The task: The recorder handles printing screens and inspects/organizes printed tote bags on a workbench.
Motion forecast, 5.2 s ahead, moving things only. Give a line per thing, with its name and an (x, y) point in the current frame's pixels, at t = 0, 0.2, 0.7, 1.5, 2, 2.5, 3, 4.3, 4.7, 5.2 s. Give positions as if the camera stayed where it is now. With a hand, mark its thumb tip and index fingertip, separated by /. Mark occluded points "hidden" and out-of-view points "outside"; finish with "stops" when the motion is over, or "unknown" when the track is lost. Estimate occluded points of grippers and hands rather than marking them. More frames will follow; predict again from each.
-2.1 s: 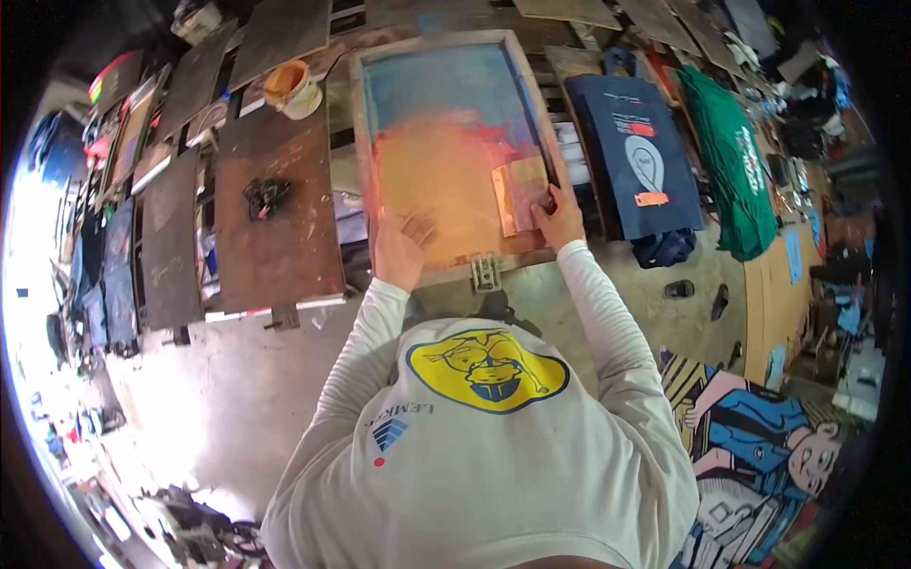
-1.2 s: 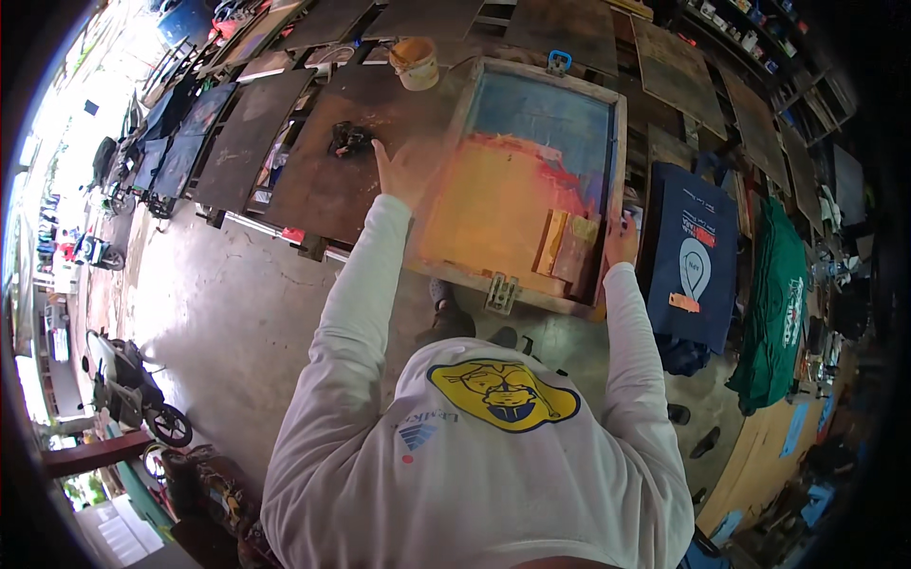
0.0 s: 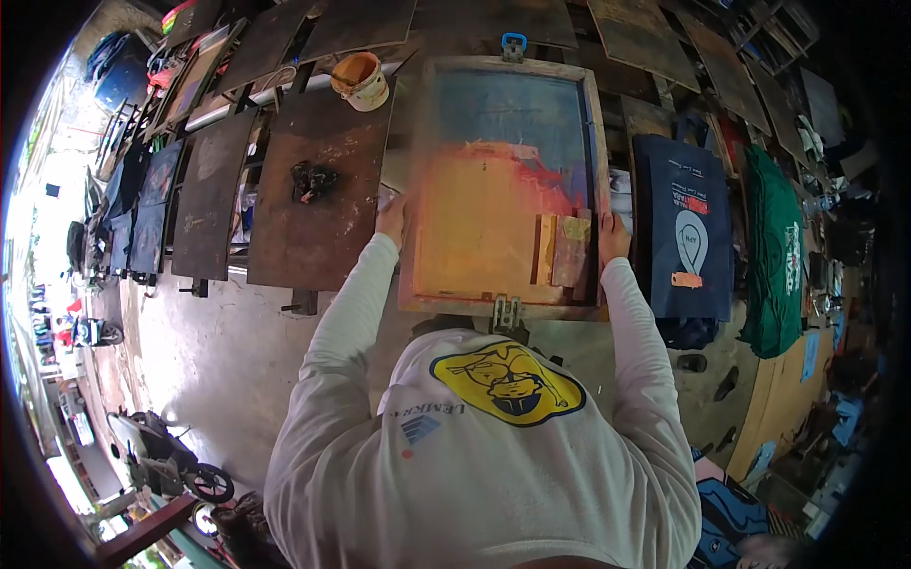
left hand: (405, 194)/(412, 192) (363, 199)/(396, 200) (402, 264)/(396, 251) (424, 203)/(412, 216) (427, 203)/(415, 214) (424, 200)/(412, 213) (419, 195)/(406, 207) (410, 189)/(421, 195) (408, 186)/(415, 194) (414, 181)/(405, 184)
right hand: (609, 213)/(608, 215) (613, 215)/(610, 221) (609, 211)/(607, 214) (608, 210)/(606, 223) (613, 207)/(616, 226) (604, 208)/(611, 226) (603, 208)/(608, 227) (605, 196)/(614, 216) (608, 193)/(618, 212) (617, 196)/(627, 215)

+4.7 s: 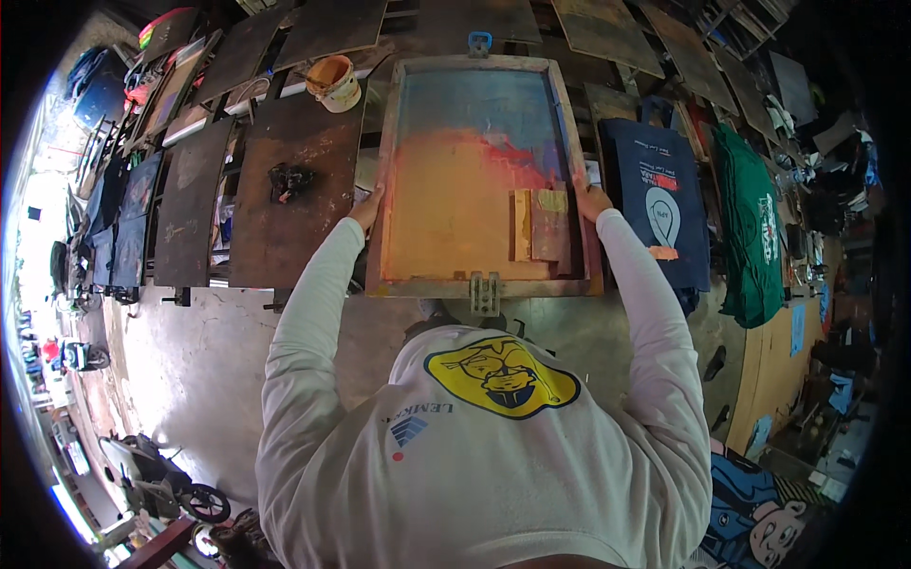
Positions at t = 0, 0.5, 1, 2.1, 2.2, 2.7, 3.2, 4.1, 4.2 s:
wooden screen-printing frame with orange and blue mesh: (480, 171) (484, 169) (485, 155) (488, 153) (487, 148) (485, 163) (424, 210) (187, 436) (184, 443)
left hand: (378, 181)/(385, 190) (384, 175)/(375, 180) (373, 175)/(369, 192) (362, 187)/(359, 199) (367, 189)/(362, 197) (356, 206)/(358, 218) (304, 288)/(316, 288) (221, 499)/(237, 493) (222, 507)/(236, 498)
right hand: (574, 174)/(586, 193) (583, 175)/(595, 195) (594, 177)/(595, 187) (613, 176)/(599, 185) (611, 170)/(599, 180) (605, 174)/(599, 183) (575, 179)/(557, 183) (225, 364)/(234, 359) (219, 371)/(226, 366)

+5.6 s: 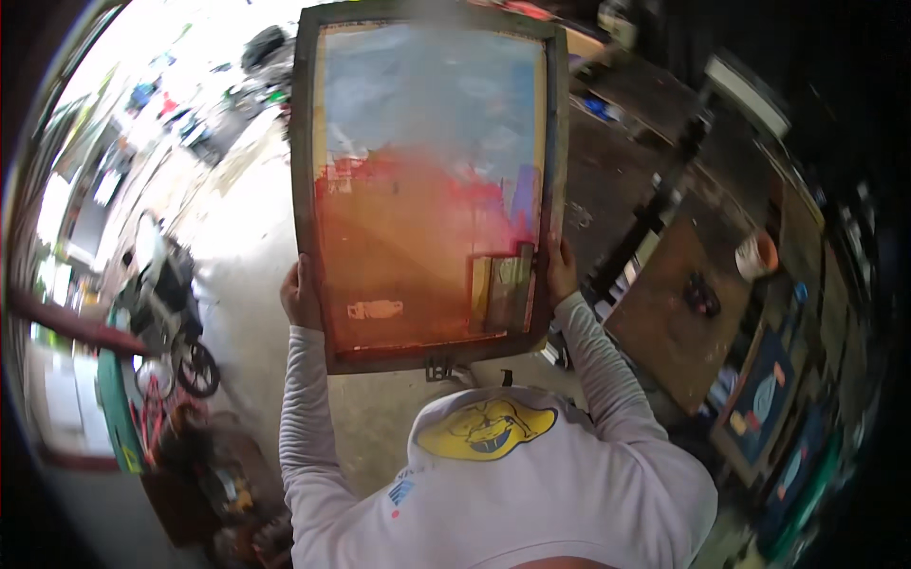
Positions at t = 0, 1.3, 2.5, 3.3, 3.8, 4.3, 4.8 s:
wooden screen-printing frame with orange and blue mesh: (430, 188) (605, 228) (619, 235) (619, 235) (614, 233) (610, 232) (622, 228)
left hand: (300, 257)/(315, 272) (527, 189)/(513, 197) (542, 212)/(538, 205) (589, 224)/(589, 218) (496, 242)/(494, 235) (499, 243)/(496, 232) (532, 220)/(556, 238)
right hand: (553, 236)/(544, 231) (668, 288)/(670, 304) (663, 318)/(669, 314) (636, 372)/(648, 357) (634, 348)/(647, 352) (635, 349)/(645, 350) (626, 360)/(635, 360)

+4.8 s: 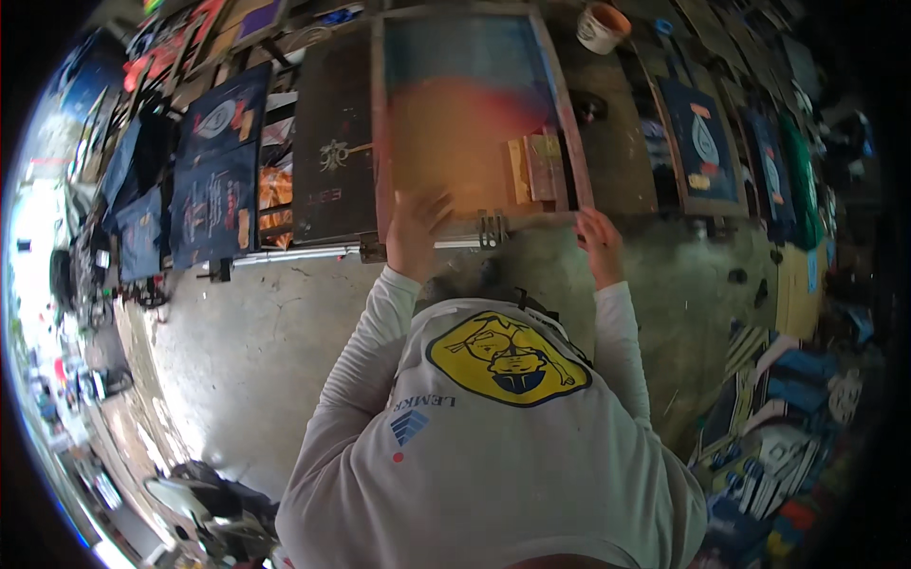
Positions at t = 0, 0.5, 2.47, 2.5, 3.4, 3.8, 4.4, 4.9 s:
left hand: (393, 194)/(427, 184) (540, 254)/(547, 219) (689, 162)/(697, 143) (690, 161)/(698, 142) (675, 124)/(669, 107) (703, 120)/(698, 105) (697, 116)/(693, 106) (703, 146)/(706, 125)
right hand: (580, 220)/(585, 209) (616, 292)/(618, 277) (720, 199)/(722, 205) stops

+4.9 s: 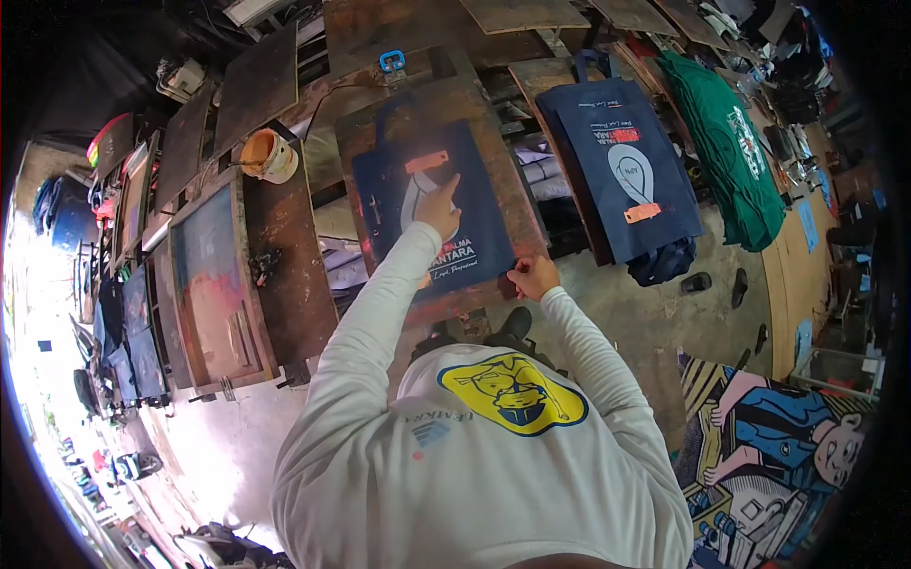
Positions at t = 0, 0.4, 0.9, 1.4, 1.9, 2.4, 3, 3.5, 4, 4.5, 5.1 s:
left hand: (456, 211)/(455, 176) (393, 217)/(381, 189) (368, 192)/(360, 169) (343, 202)/(347, 172) (355, 219)/(357, 185) (390, 222)/(392, 209) (383, 302)/(371, 302) (398, 304)/(385, 306) (399, 296)/(392, 297) (392, 294)/(377, 293) (381, 283)/(368, 287)
right hand: (511, 273)/(518, 280) (485, 241)/(496, 214) unknown

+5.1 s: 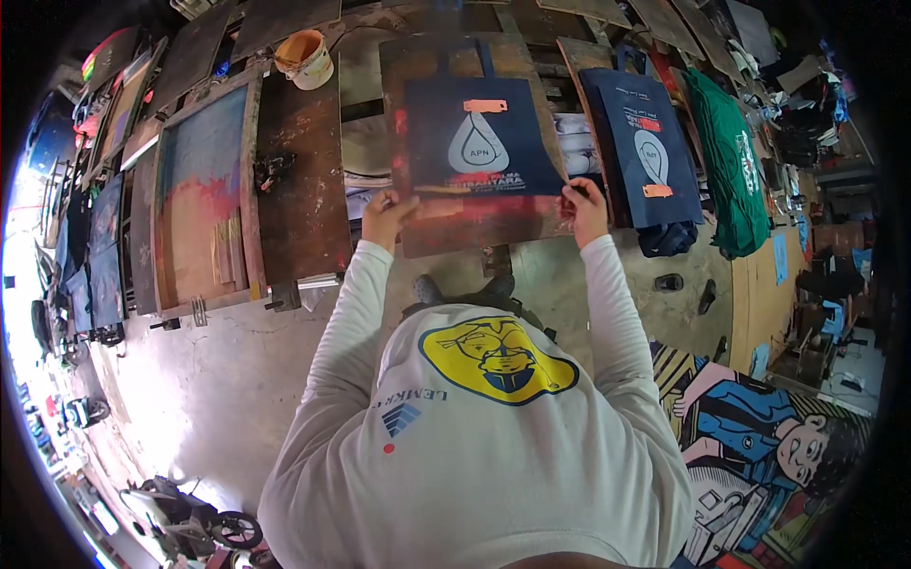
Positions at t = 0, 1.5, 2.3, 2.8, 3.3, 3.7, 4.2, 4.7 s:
navy tote bag with white droplet print: (478, 142) (539, 163) (554, 143) (540, 162) (555, 179) (544, 187) (539, 195) (540, 194)
left hand: (412, 201)/(396, 203) (473, 194)/(476, 200) (504, 177)/(501, 158) (527, 190)/(532, 191) (556, 208)/(557, 205) (551, 210)/(557, 219) (535, 224)/(536, 235) (499, 214)/(502, 224)
right hand: (566, 190)/(570, 185) (586, 199)/(594, 207) (629, 160)/(623, 155) (655, 241)/(646, 222) (610, 312)/(618, 291) (569, 300)/(586, 271) (542, 231)/(555, 220) (549, 228)/(556, 224)

